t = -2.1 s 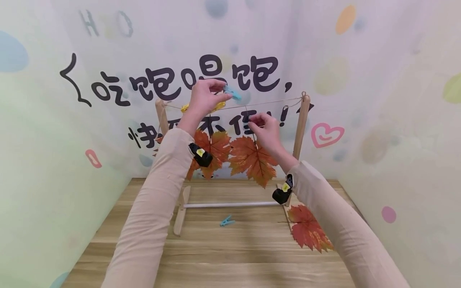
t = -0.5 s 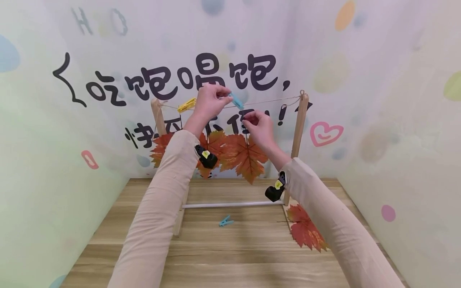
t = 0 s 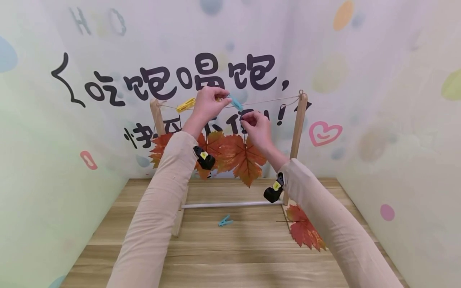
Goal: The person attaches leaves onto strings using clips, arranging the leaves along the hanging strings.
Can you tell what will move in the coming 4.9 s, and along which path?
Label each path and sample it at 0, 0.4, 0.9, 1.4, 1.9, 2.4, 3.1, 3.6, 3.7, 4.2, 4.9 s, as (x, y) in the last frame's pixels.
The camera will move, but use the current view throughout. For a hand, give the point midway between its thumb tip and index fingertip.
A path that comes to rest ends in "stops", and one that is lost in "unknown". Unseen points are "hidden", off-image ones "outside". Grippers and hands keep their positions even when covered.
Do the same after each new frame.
left hand: (230, 97) (231, 96) (230, 95) (228, 92) (232, 95) (230, 98) (230, 96) (231, 98) (231, 98) (231, 92) (234, 130)
right hand: (241, 119) (242, 119) (241, 121) (240, 121) (242, 119) (242, 118) (242, 116) (242, 118) (242, 119) (249, 121) (263, 155)

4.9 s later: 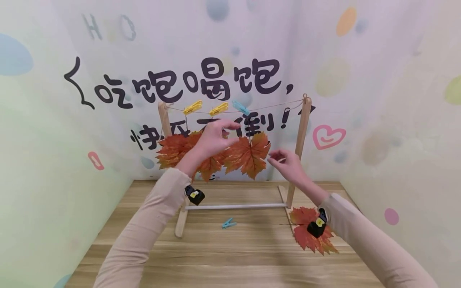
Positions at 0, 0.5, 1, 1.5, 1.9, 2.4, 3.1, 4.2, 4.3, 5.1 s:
orange-red maple leaf: (310, 230) (310, 230) (310, 230) (310, 230) (310, 230) (310, 230) (313, 237) (314, 243) (315, 242) (298, 208)
blue clothespin: (228, 224) (228, 224) (228, 224) (228, 224) (228, 224) (228, 224) (232, 221) (234, 224) (236, 218) (246, 171)
left hand: (239, 133) (238, 161) (236, 180) (232, 199) (228, 208) (223, 219) (232, 216) (236, 224) (237, 219) (244, 171)
right hand: (268, 157) (278, 178) (279, 203) (282, 218) (282, 223) (280, 226) (278, 225) (274, 226) (274, 224) (277, 179)

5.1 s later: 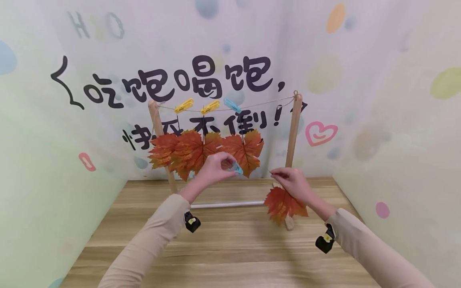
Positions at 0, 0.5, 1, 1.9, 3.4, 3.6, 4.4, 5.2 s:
orange-red maple leaf: (285, 203) (279, 185) (274, 175) (273, 154) (272, 149) (272, 149) (273, 148) (266, 152)
blue clothespin: (237, 168) (239, 142) (248, 115) (252, 97) (260, 99) (261, 100) (265, 102) (265, 102)
left hand: (236, 169) (237, 141) (246, 112) (250, 95) (253, 92) (254, 93) stops
right hand: (270, 176) (266, 155) (265, 140) (267, 118) stops

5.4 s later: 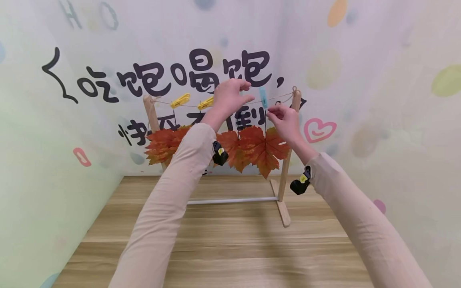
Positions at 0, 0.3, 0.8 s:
left hand: (252, 91) (241, 84) (214, 101)
right hand: (266, 112) (272, 114) (277, 131)

